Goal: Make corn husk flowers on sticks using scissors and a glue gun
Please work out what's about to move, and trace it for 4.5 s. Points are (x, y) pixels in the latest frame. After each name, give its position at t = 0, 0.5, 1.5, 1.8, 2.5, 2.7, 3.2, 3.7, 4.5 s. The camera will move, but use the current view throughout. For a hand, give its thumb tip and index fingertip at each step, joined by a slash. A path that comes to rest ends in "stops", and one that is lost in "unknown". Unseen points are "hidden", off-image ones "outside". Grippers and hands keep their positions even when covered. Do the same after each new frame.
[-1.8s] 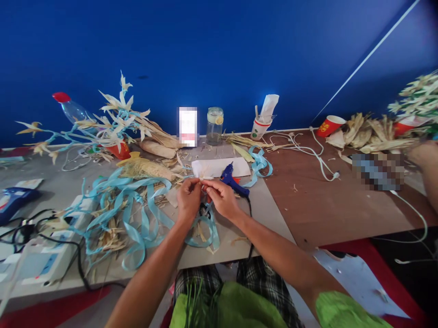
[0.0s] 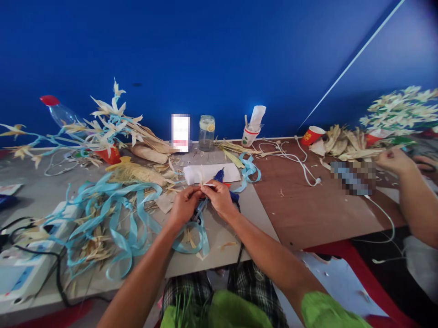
white corn husk flower: (206, 186) (204, 186) (204, 180) (205, 184) (202, 184) (203, 185) (204, 186) (201, 184) (167, 168)
left hand: (202, 192)/(204, 192) (202, 189)/(204, 187) (199, 187)/(202, 191) (199, 190)/(204, 189) (199, 189)/(202, 189) (198, 189)/(202, 194) (199, 189)/(205, 190) (197, 185)/(195, 187) (172, 175)/(171, 176)
right hand: (201, 187)/(201, 189) (203, 187)/(203, 193) (214, 177)/(210, 180) (209, 180)/(211, 186) (210, 181)/(212, 186) (209, 182)/(211, 186) (214, 178)/(217, 183) (213, 180)/(214, 183) (209, 185)/(204, 185)

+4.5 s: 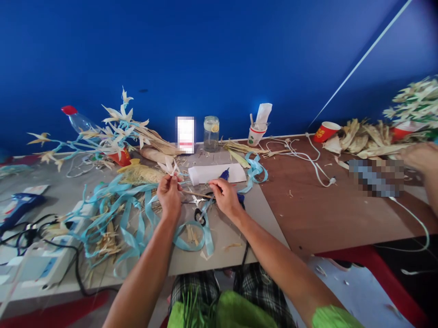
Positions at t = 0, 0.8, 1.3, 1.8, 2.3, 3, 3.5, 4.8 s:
white corn husk flower: (172, 169) (177, 169) (196, 179) (197, 179) (195, 177) (186, 174) (181, 170) (163, 168)
left hand: (176, 176)/(176, 177) (181, 180)/(184, 181) (193, 188)/(198, 186) (193, 187)/(197, 186) (193, 187)/(195, 186) (190, 181)/(192, 183) (183, 178)/(186, 179) (163, 175)/(168, 180)
right hand: (212, 186)/(208, 186) (204, 182)/(208, 178) (190, 173)/(193, 171) (204, 159)/(202, 158) (201, 155)/(202, 157) (207, 185)/(202, 185) (213, 181)/(213, 188) (197, 192)/(194, 189)

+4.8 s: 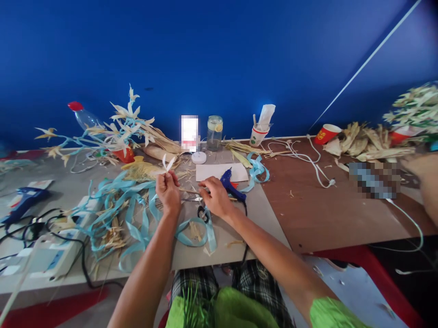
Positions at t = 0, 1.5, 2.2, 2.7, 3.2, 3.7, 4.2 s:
white corn husk flower: (168, 166) (159, 183) (179, 180) (182, 179) (182, 180) (178, 178) (172, 178)
pale piece of corn husk: hidden (199, 162) (195, 175) (202, 175) (198, 180) (188, 174) (184, 169)
thin wooden stick: (190, 191) (203, 190) (203, 190) (203, 190) (203, 190) (203, 190) (196, 188)
left hand: (168, 173)/(173, 177) (174, 172)/(175, 174) (198, 179)/(193, 188) (201, 181)/(196, 189) (203, 185)/(201, 186) (193, 175)/(193, 184) (187, 174)/(188, 173)
right hand: (201, 189)/(198, 187) (208, 167)/(209, 167) (200, 180)/(201, 177) (205, 177)/(204, 180) (207, 176)/(207, 179) (217, 170)/(223, 162) (202, 197)/(200, 200)

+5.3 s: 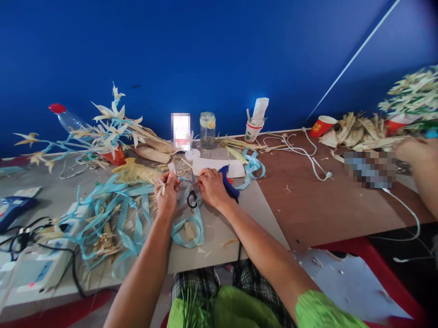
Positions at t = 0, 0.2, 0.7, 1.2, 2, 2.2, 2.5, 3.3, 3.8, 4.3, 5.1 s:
white corn husk flower: (162, 186) (155, 187) (162, 182) (170, 181) (170, 181) (169, 181) (174, 182) (167, 187) (165, 188) stops
black-handled scissors: (192, 191) (193, 194) (202, 175) (202, 178) (192, 178) (191, 178) (192, 177) (201, 174) (186, 186) stops
pale piece of corn husk: (172, 169) (162, 169) (175, 170) (182, 171) (180, 173) (179, 173) (183, 174) (182, 171) (181, 171) stops
thin wooden stick: (190, 168) (189, 169) (198, 168) (197, 168) hidden hidden hidden hidden (198, 173) stops
left hand: (173, 174)/(176, 176) (165, 173)/(167, 177) (177, 174)/(178, 177) (185, 176)/(186, 179) (183, 175)/(185, 181) (182, 176)/(184, 181) (187, 178)/(190, 183) (183, 176)/(182, 179) (182, 175)/(180, 180) stops
right hand: (200, 184)/(199, 185) (201, 185)/(200, 187) (203, 173)/(205, 175) (202, 177)/(205, 176) (199, 179)/(196, 177) (195, 185)/(193, 178) (188, 187)/(188, 179) (192, 187)/(191, 176) (187, 198)/(183, 188) stops

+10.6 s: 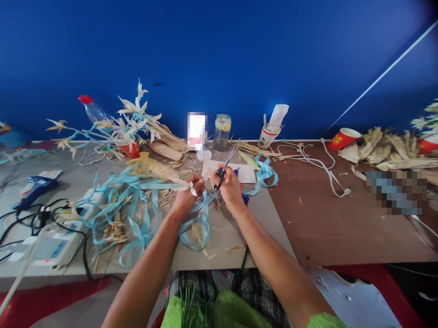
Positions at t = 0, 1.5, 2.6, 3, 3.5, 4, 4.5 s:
white corn husk flower: (186, 187) (182, 184) (166, 183) stops
black-handled scissors: (223, 172) (222, 172) (202, 187) (201, 188) (201, 188) (202, 189) (213, 174)
pale piece of corn husk: (205, 176) (207, 183) (188, 175) (189, 175) (189, 176) (188, 176) (191, 177)
left hand: (206, 180)/(203, 184) (201, 177)/(198, 179) (183, 170)/(181, 174) (185, 171)/(182, 174) (185, 171)/(182, 174) (183, 170)/(181, 174) (186, 171)/(185, 175)
right hand: (213, 176)/(217, 167) (211, 178)/(218, 170) (200, 198)/(200, 192) (199, 199)/(200, 194) (198, 198)/(199, 194) (200, 198)/(199, 194) (204, 183)/(207, 176)

